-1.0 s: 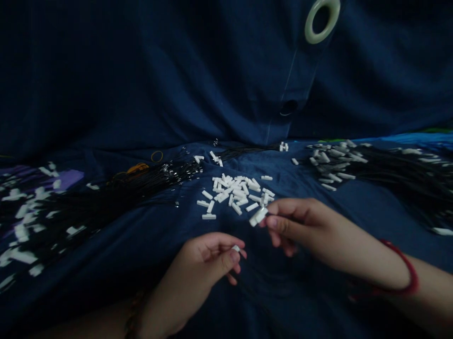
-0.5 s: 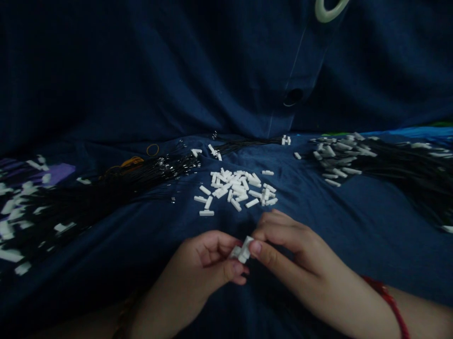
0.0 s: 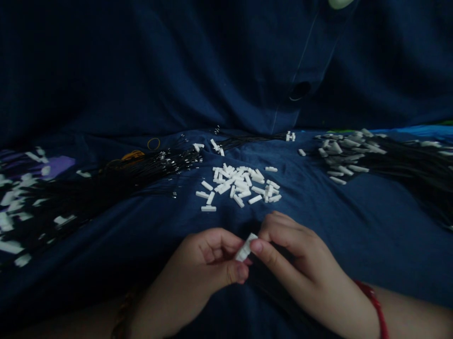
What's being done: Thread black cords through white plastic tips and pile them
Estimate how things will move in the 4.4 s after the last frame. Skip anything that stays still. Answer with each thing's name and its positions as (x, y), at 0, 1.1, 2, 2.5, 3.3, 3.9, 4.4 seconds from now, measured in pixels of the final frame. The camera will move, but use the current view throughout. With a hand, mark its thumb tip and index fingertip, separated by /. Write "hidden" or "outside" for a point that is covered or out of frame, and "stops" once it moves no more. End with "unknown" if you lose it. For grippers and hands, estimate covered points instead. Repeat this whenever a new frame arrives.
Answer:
bunch of thin black cords: hidden (267, 284) (267, 286) (287, 243) (284, 238) stops
left hand: (252, 265)/(252, 258) (250, 249)/(256, 249) (249, 247)/(252, 252) (245, 244)/(248, 247) (243, 247)/(244, 249) stops
right hand: (254, 246)/(259, 266) (254, 242)/(257, 260) (252, 246)/(255, 265) (268, 293)/(259, 304) (259, 273)/(250, 282) (257, 277)/(248, 283) (256, 285)/(249, 290)

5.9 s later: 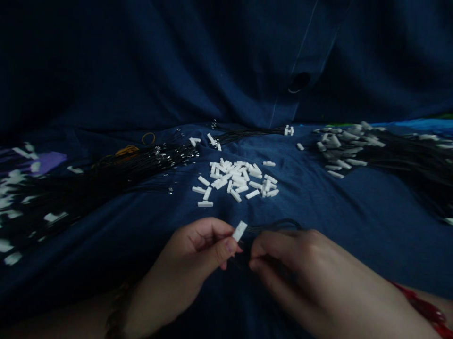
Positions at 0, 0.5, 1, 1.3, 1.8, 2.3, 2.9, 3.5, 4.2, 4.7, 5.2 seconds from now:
white plastic tip: (239, 232) (235, 226) (233, 224) (234, 230) (236, 231) (238, 233) (240, 232) (240, 230) (234, 226) stops
bunch of thin black cords: (277, 228) (277, 245) (263, 239) (260, 245) (265, 233) (267, 234) (269, 235) (264, 230) (273, 232) (272, 240) (275, 242)
left hand: (239, 241)/(241, 244) (235, 234)/(238, 241) (234, 229)/(239, 234) (236, 236)/(239, 243) (235, 237)/(240, 246) (238, 239)/(240, 245) (243, 238)/(244, 241) (239, 238)/(242, 243) (234, 232)/(236, 236) stops

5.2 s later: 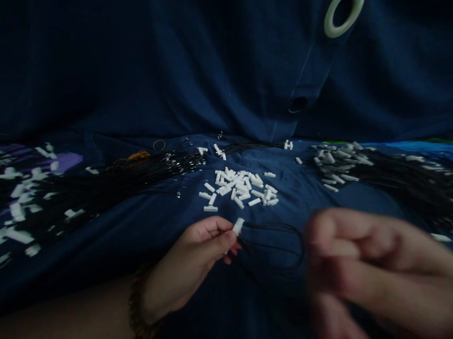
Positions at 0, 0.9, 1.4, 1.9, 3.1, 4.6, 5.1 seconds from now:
white plastic tip: (238, 227) (239, 231) (241, 232) (244, 234) (231, 220) (232, 222) (235, 226)
bunch of thin black cords: (276, 243) (269, 233) (270, 231) (275, 231) (262, 224) (267, 238) (258, 230)
left hand: (240, 233)/(243, 239) (239, 235)/(242, 242) (241, 238)/(243, 243) (246, 240)/(245, 244) (231, 226)/(235, 231) (234, 225)/(237, 233) (235, 229)/(239, 238)

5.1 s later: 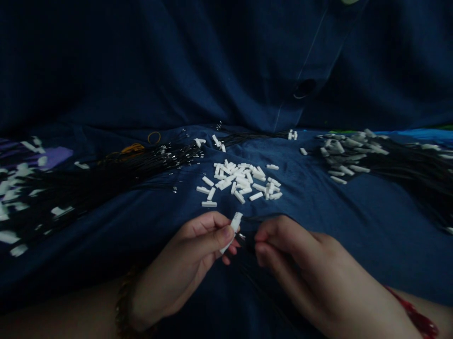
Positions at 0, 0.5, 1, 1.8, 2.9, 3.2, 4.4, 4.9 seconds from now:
white plastic tip: (235, 224) (237, 226) (238, 225) (242, 229) (230, 216) (231, 217) (234, 221) (226, 213)
bunch of thin black cords: (260, 229) (268, 228) (273, 229) (276, 233) (268, 230) (271, 238) (269, 223) (271, 229)
left hand: (235, 227)/(239, 237) (236, 229)/(239, 241) (238, 230)/(240, 241) (243, 234)/(244, 244) (231, 221)/(234, 228) (232, 223)/(233, 232) (236, 228)/(238, 236) (228, 218)/(232, 226)
right hand: (266, 250)/(257, 249) (261, 254)/(260, 258) (262, 261)/(258, 269) (260, 267)/(249, 269) (301, 265)/(279, 263) (303, 294)/(293, 311) (264, 259)/(257, 276) (410, 196)/(372, 233)

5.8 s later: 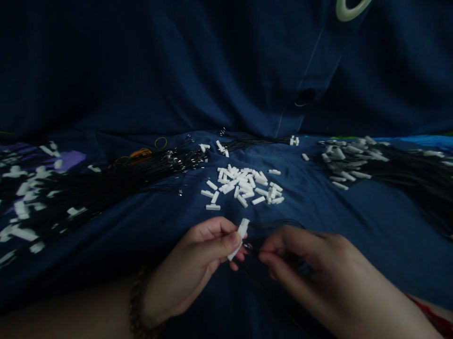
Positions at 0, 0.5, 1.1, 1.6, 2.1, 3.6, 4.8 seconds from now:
white plastic tip: (242, 230) (244, 231) (247, 233) (232, 217) (233, 217) (234, 218) (238, 224)
white plastic tip: (233, 253) (235, 255) (229, 248) (225, 243) (226, 243) hidden hidden
bunch of thin black cords: (273, 231) (276, 231) (279, 230) (268, 234) (274, 236) (271, 230) (285, 255)
left hand: (241, 237)/(243, 245) (243, 235)/(245, 245) (249, 241)/(248, 246) (234, 223)/(239, 229) (234, 223)/(237, 232) (237, 225)/(238, 233) (241, 231)/(242, 238)
right hand: (271, 261)/(264, 268) (270, 259)/(270, 269) (272, 256)/(269, 272) (290, 243)/(274, 231) (311, 294)/(307, 317) (279, 288)/(257, 304) unknown

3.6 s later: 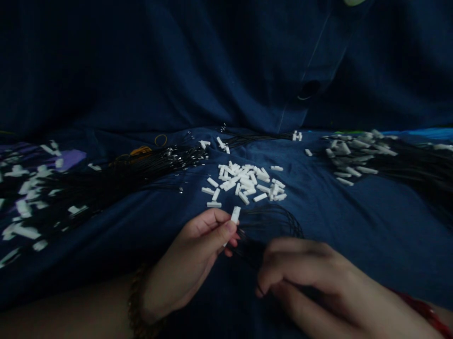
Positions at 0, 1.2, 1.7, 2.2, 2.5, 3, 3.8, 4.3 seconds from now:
white plastic tip: (235, 216) (239, 222) (243, 228) (242, 228) (242, 233) (244, 234) (245, 235) (246, 237)
bunch of thin black cords: (273, 228) (288, 253) (293, 258) (274, 241) (278, 235) (278, 239) (281, 240) (282, 241)
left hand: (238, 222)/(239, 230) (242, 229)/(243, 236) (246, 236)/(248, 245) (244, 236)/(247, 245) (243, 242)/(249, 246) (242, 240)/(246, 246) (242, 242)/(246, 250) (244, 242)/(248, 253)

